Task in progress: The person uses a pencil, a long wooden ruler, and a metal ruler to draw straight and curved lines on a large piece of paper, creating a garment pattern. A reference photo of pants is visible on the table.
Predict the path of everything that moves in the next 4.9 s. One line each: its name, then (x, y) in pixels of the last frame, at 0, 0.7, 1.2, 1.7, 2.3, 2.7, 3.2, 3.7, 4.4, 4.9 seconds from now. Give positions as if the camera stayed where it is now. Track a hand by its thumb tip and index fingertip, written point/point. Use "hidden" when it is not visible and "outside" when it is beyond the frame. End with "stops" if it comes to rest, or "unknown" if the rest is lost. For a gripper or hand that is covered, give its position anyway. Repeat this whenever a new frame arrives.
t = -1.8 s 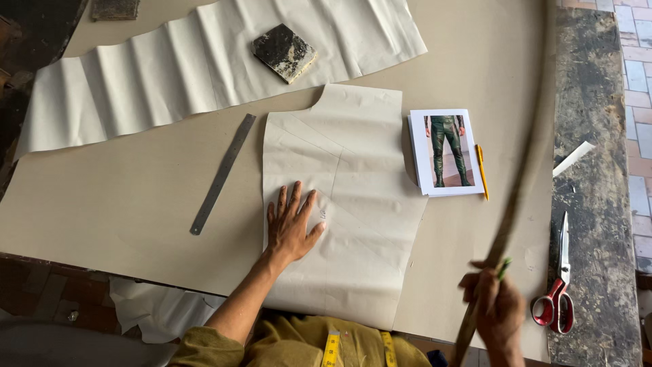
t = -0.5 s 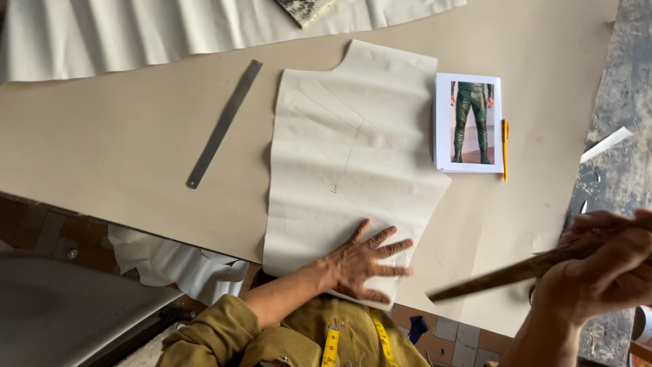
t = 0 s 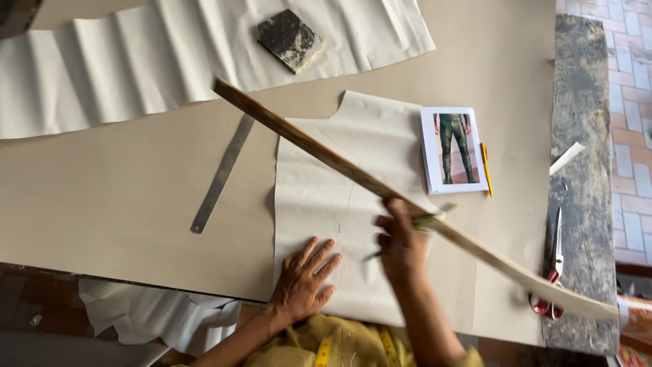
long curved wooden ruler: (407, 209) (317, 206) (234, 185) (231, 76) (224, 84) (219, 95) (217, 94) (217, 98) (228, 91) (228, 92)
straight metal ruler: (222, 174) (224, 147) (148, 161) (130, 196) stops
green pencil: (413, 226) (423, 283) (373, 239) (338, 194) (348, 201) (339, 215) (341, 217) (341, 223) (347, 230) (345, 230)
cut paper pants pattern piece: (348, 212) (348, 193) stops
left hand: (334, 283)/(338, 251) (224, 187)/(221, 174) (164, 211)/(160, 189) (267, 169)/(245, 139) (275, 155)/(260, 126) (270, 153)/(247, 124) (271, 155)/(247, 125) (272, 158)/(245, 128) (274, 151)/(249, 121) (277, 154)/(251, 124)
right hand: (397, 201)/(395, 198) (413, 300)/(425, 275) (376, 231)/(371, 220) (337, 206)/(339, 186) (346, 211)/(353, 185) (335, 217)/(340, 198) (337, 220)/(341, 199) (341, 227)/(341, 206) (336, 229)/(343, 206) (336, 222)/(341, 208)

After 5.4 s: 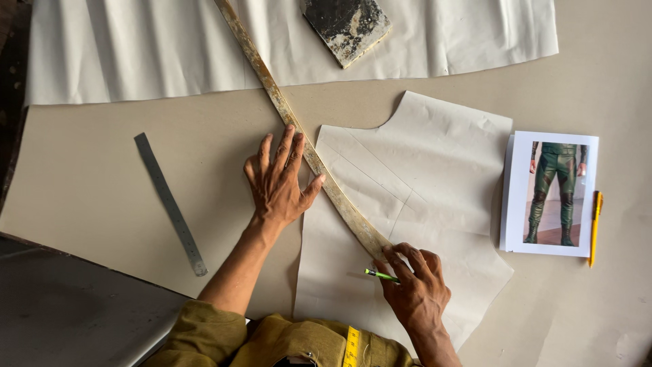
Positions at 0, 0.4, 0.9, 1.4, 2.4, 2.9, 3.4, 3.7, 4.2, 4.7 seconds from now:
long curved wooden ruler: (279, 102) (274, 102) (280, 99) (260, 92) (267, 98) (272, 110) (278, 112) (273, 108) (277, 105) (264, 97)
green pencil: (386, 276) (380, 269) (388, 176) (339, 162) (342, 214) (353, 216) (335, 162) (340, 167) (409, 239) (349, 185)
left hand: (326, 177)/(299, 133) (345, 212)/(289, 131) (349, 206)/(291, 128) (339, 205)/(290, 126) (337, 207)/(282, 131) (333, 212)/(278, 136) (332, 214)/(279, 135) (333, 213)/(278, 136) stops
right hand: (377, 265)/(385, 250) (371, 260)/(377, 244) (379, 159)/(368, 167) (334, 164)/(328, 152) (333, 223)/(329, 207) (343, 206)/(341, 185) (318, 157)/(314, 148) (321, 163)/(316, 156) (386, 237)/(381, 232) (334, 191)/(332, 188)

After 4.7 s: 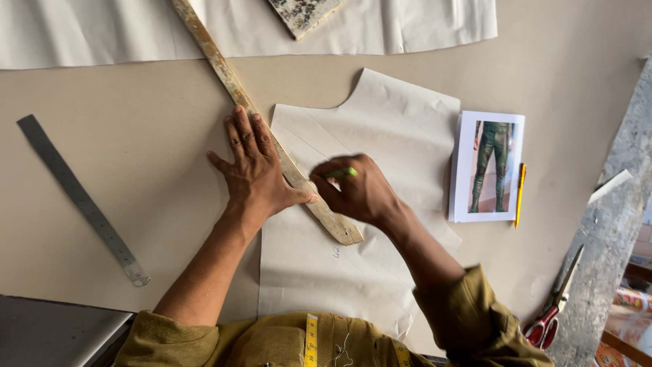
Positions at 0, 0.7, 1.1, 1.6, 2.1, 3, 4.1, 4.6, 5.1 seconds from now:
long curved wooden ruler: (226, 76) (231, 55) (168, 16) (170, 35) stops
straight metal ruler: (84, 201) (84, 201) (99, 189) (108, 192) (375, 309) (429, 282) (440, 273) (438, 270) (433, 267)
green pencil: (334, 174) (332, 220) (263, 214) (374, 282) (431, 340) (453, 339) (455, 328) (451, 330) (448, 328)
left hand: (317, 200)/(252, 117) (167, 193)/(122, 171) (112, 212)/(70, 200) (93, 212)/(86, 215) (319, 278)/(318, 276) (339, 274)/(356, 246) (340, 271)/(364, 244) (359, 293)/(373, 251) (360, 300)/(379, 255)
right hand: (319, 181)/(316, 178) (324, 226)/(329, 200) (244, 225)/(248, 202) (358, 271)/(361, 267) (396, 329)/(414, 314) (432, 315)/(439, 315) (434, 304)/(444, 306) (432, 305)/(441, 306) (429, 302)/(438, 304)

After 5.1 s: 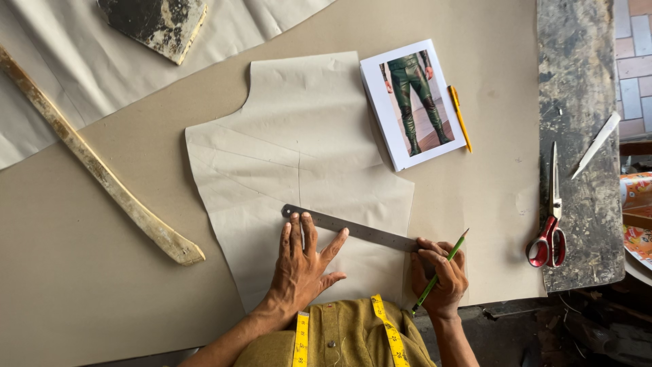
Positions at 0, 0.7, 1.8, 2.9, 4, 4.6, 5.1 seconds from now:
green pencil: (440, 271) (446, 273) (457, 272) (376, 222) (448, 245) (396, 230) (430, 275)
left hand: (347, 277)/(344, 230) (339, 267)/(335, 229) (339, 265)/(344, 230) (352, 273)/(341, 226) (351, 273)/(343, 227) (352, 274)/(343, 227) (321, 259)/(311, 221)
right hand: (415, 253)/(421, 252) (418, 257)/(425, 256) (432, 249)/(438, 240) (351, 223)/(350, 217) (417, 240)/(415, 233) (372, 228)/(371, 225) (417, 265)/(417, 254)

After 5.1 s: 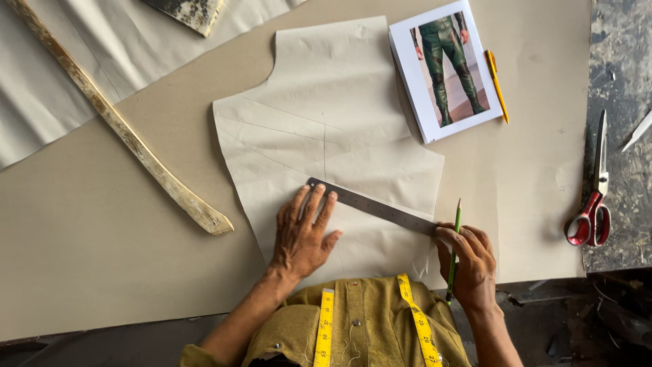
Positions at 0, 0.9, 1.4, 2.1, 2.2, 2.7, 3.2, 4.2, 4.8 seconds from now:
straight metal ruler: (383, 211) (380, 222) (382, 219) (386, 223) (386, 223) (382, 224) (383, 222) (383, 217) (376, 206)
green pencil: (453, 251) (452, 263) (454, 262) (456, 262) (457, 261) (454, 262) (455, 261) (456, 253) (454, 237)
left hand: (341, 232)/(331, 194) (331, 235)/(328, 205) (332, 236)/(330, 205) (330, 232)/(331, 209) (330, 232)/(331, 208) (330, 233)/(330, 207) (330, 234)/(338, 210) (347, 240)/(351, 209) (372, 208)/(343, 196)
right hand: (439, 240)/(439, 229) (431, 252)/(434, 241) (434, 250)/(438, 239) (436, 249)/(440, 239) (436, 249)/(440, 238) (434, 250)/(438, 238) (434, 249)/(439, 238) (436, 244)/(440, 233) (431, 235)/(434, 221)

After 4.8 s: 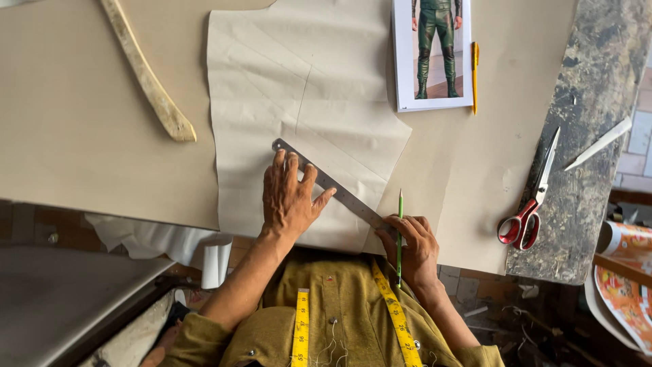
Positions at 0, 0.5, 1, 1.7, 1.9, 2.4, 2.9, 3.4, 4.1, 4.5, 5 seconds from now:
straight metal ruler: (336, 190) (330, 184) (331, 184) (331, 182) (331, 181) (328, 178) (327, 175) (325, 184) (428, 134) (476, 149) (476, 179)
green pencil: (399, 240) (409, 223) (331, 144) (392, 208) (413, 202) (319, 138) (425, 213) (388, 225) (481, 221) (500, 249) (484, 280)
cut paper pants pattern piece: (303, 117) (303, 117) (303, 117) (303, 117) (303, 117) (303, 117) (303, 117) (303, 117) (304, 110) (314, 107) (329, 95)
left hand: (332, 191)/(307, 171) (342, 197)/(298, 159) (341, 196)/(302, 163) (343, 197)/(302, 158) (343, 196)/(304, 157) (342, 191)/(300, 156) (339, 190)/(298, 152) (316, 174)/(295, 165) (303, 169)/(285, 141) (332, 140)/(323, 94) (342, 98)/(336, 54)
right hand: (379, 232)/(386, 220) (387, 202)/(382, 187) (311, 144)/(309, 138) (364, 203)/(362, 200) (379, 199)/(376, 198) (296, 141)/(294, 134) (393, 206)/(390, 205) (375, 226)/(372, 212) (455, 204)/(458, 200) (475, 225)/(484, 223) (463, 254)/(470, 255)

